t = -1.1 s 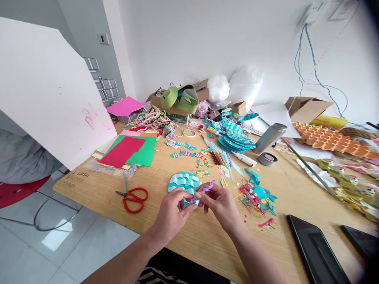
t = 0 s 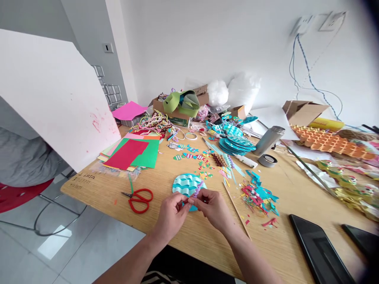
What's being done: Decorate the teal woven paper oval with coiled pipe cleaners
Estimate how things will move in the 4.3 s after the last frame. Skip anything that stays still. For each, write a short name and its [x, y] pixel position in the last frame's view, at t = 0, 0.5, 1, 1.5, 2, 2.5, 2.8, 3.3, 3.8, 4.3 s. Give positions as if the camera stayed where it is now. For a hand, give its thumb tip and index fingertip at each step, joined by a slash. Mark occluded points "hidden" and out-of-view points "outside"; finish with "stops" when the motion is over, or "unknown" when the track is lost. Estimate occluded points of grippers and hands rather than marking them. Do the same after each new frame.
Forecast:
purple coiled pipe cleaner: [197, 192] [192, 193] [189, 192] [185, 189] [189, 194] [189, 195] [191, 195] [191, 199] stops
left hand: [192, 202]/[191, 206] [188, 204]/[189, 206] [186, 204]/[188, 205] [186, 201]/[185, 201] [186, 205]/[187, 207] [181, 204]/[183, 203] [182, 207]/[184, 207] stops
right hand: [188, 198]/[196, 207] [188, 201]/[191, 209] [187, 201]/[191, 206] [196, 189]/[194, 192] [188, 203]/[189, 206] [188, 203]/[190, 208] [189, 204]/[190, 208] [188, 205]/[190, 212] stops

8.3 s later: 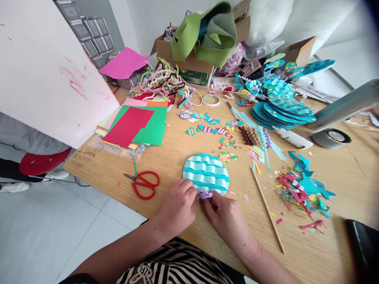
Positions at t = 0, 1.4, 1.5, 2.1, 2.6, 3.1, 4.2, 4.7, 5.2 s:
left hand: [197, 194]/[199, 199] [197, 195]/[199, 200] [196, 195]/[199, 200] [200, 197]/[200, 195] [197, 197]/[199, 199] [197, 196]/[196, 202] [191, 196]/[192, 189] [187, 196]/[183, 176] [187, 196]/[184, 175]
right hand: [205, 197]/[203, 203] [207, 200]/[200, 204] [207, 201]/[200, 205] [212, 198]/[204, 192] [203, 199]/[199, 198] [204, 200]/[198, 202] [293, 178]/[266, 173] [283, 172]/[262, 170] [254, 173]/[246, 174]

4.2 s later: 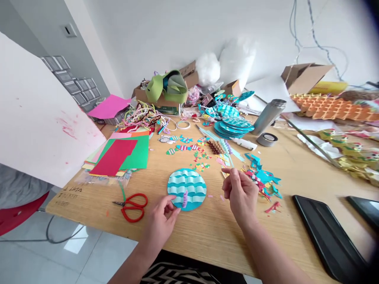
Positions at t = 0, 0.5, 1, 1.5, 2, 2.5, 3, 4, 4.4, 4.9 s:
purple coiled pipe cleaner: [185, 200] [185, 200] [185, 200] [185, 197] [183, 202] [187, 210] [185, 207] [183, 202] stops
left hand: [176, 207]/[176, 200] [173, 208]/[166, 189] [173, 208]/[167, 188] [180, 203]/[181, 181] [183, 203]/[188, 190] [183, 206]/[187, 206] [184, 206]/[188, 200] [183, 203]/[189, 203] [183, 205]/[189, 208] [183, 204]/[187, 201]
right hand: [233, 170]/[222, 172] [228, 168]/[221, 171] [211, 172]/[211, 176] [191, 203]/[186, 206] [187, 206]/[185, 207] [188, 207]/[188, 211] [188, 206]/[189, 211] [188, 204]/[179, 201] [184, 204]/[183, 207] [192, 190]/[190, 187]

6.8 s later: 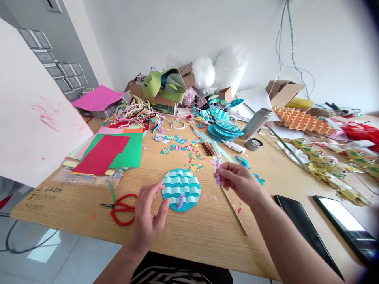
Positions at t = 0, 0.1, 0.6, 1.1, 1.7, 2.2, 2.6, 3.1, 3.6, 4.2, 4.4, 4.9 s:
purple coiled pipe cleaner: [218, 170] [217, 178] [220, 204] [223, 216] [226, 223] [221, 235] [220, 257] [222, 273] [219, 260] [214, 258] [216, 262] [205, 228]
left hand: [165, 200]/[163, 184] [168, 207]/[166, 192] [214, 225]/[212, 212] [218, 229]/[215, 225] [222, 234]/[217, 231] [216, 222]/[223, 226] [226, 227]/[226, 231] [229, 240]/[228, 246] [224, 234]/[223, 240] [225, 235]/[220, 239] [226, 236]/[221, 238] [208, 210]/[205, 213]
right hand: [217, 169]/[218, 175] [216, 178]/[217, 183] [221, 207]/[219, 210] [224, 226]/[218, 220] [235, 219]/[227, 214] [232, 214]/[227, 219] [228, 223]/[227, 228] [232, 238]/[234, 242] [226, 226]/[232, 237] [218, 220]/[227, 232] [218, 226]/[226, 233] [211, 240]/[208, 233]

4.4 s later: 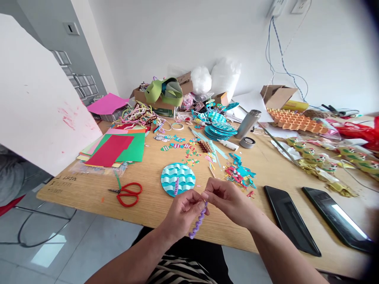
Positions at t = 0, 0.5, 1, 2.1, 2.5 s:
purple coiled pipe cleaner: [199, 221] [193, 199] [205, 186] [194, 181] [193, 182]
left hand: [207, 201]/[205, 207] [195, 185]/[193, 189] [185, 189]/[185, 180] [189, 202]/[191, 194] [189, 202]/[191, 193]
right hand: [201, 193]/[208, 202] [195, 205]/[196, 205] [199, 192]/[198, 198] [193, 184]/[194, 189] [193, 184]/[193, 189]

